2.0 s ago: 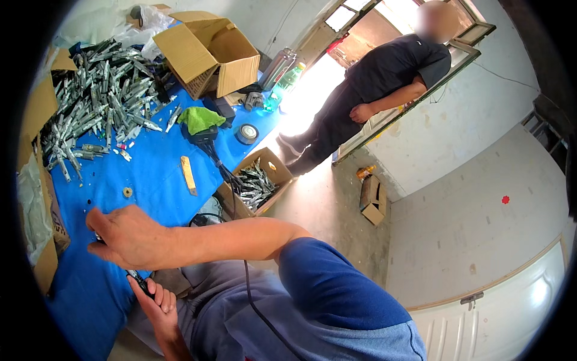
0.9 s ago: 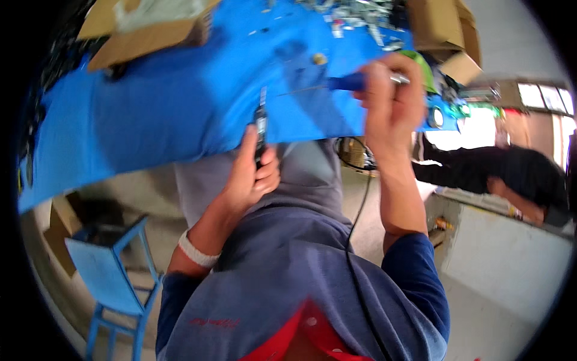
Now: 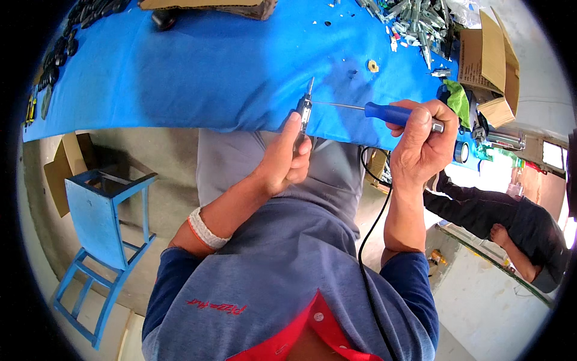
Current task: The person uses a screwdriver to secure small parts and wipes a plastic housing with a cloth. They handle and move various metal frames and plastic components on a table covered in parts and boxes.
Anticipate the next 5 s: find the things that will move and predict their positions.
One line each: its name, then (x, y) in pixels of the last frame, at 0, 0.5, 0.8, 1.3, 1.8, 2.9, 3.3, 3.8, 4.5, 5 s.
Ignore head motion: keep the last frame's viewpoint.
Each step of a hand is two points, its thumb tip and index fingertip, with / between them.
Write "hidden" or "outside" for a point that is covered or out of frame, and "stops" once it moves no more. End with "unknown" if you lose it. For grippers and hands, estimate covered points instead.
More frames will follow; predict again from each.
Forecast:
blue-handled screwdriver: (384, 112) (382, 108) (382, 101) (369, 78) (365, 74) (357, 66) stops
right hand: (421, 110)/(421, 105) (415, 102)/(418, 98) (419, 91)/(414, 89) (399, 55)/(419, 48) (393, 58)/(403, 39) (390, 44)/(404, 24) (393, 40)/(406, 25) (390, 43)/(407, 28) stops

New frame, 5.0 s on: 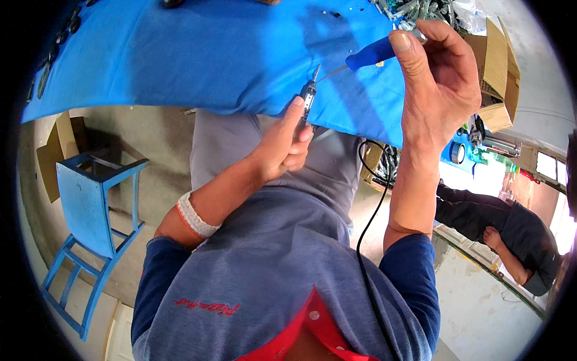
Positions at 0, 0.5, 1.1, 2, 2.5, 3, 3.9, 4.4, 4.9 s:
right hand: (404, 38)/(422, 23) (398, 38)/(418, 20) (398, 38)/(416, 17) (396, 30)/(412, 8) (405, 33)/(419, 17) (395, 35)/(411, 17) (397, 31)/(415, 11) (396, 33)/(411, 11) (405, 35)/(419, 20)

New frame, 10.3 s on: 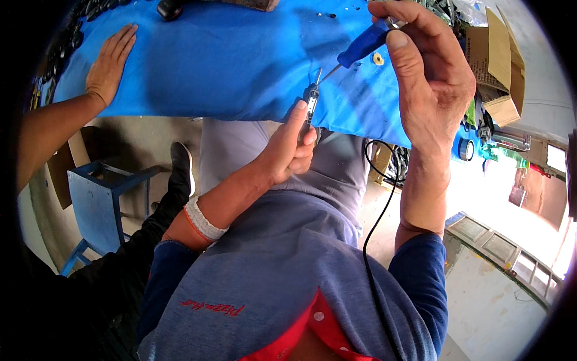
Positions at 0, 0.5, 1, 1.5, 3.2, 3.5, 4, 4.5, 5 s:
blue-handled screwdriver: (360, 48) (360, 47) (364, 53) (445, 59) (394, 96) (389, 95) stops
right hand: (377, 31)/(390, 7) (381, 31)/(391, 11) (386, 29)/(390, 9) (506, 82)/(509, 54) (498, 103)/(450, 104) (491, 95)/(444, 100) (486, 89)/(443, 95) unknown

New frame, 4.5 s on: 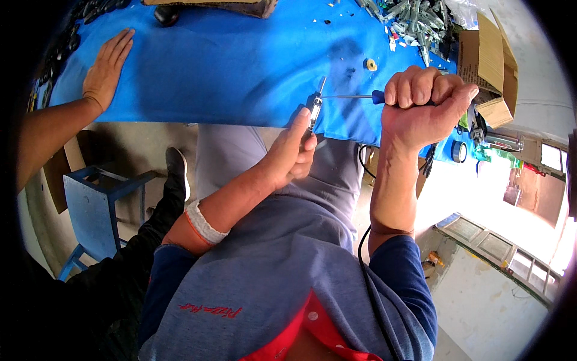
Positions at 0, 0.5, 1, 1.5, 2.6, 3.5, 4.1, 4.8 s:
blue-handled screwdriver: (379, 98) (379, 98) (380, 98) (375, 96) (328, 76) (366, 65) (329, 81) (361, 87)

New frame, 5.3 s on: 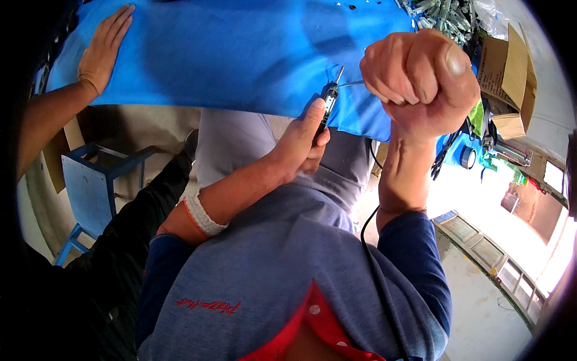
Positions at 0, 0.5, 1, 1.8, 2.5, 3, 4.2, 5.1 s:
blue-handled screwdriver: (359, 82) (393, 81) (374, 79) (405, 73) (436, 100) (448, 111) (437, 113) (433, 98)
black plastic housing with metal frame: (329, 103) (327, 100) (327, 102) hidden hidden hidden (321, 130) hidden
left hand: (318, 100)/(317, 142) (315, 98)/(313, 138) (317, 99)/(315, 140) (312, 153)/(315, 141) (325, 135)/(326, 129) (331, 133)/(329, 123) (305, 114)/(303, 148) (359, 65)/(334, 76)
right hand: (453, 51)/(430, 90) (483, 67)/(421, 51) (488, 50)/(432, 77) (479, 60)/(417, 44) (432, 31)/(412, 55) (523, 133)/(501, 142) (464, 128)/(453, 113) (439, 113)/(439, 104)

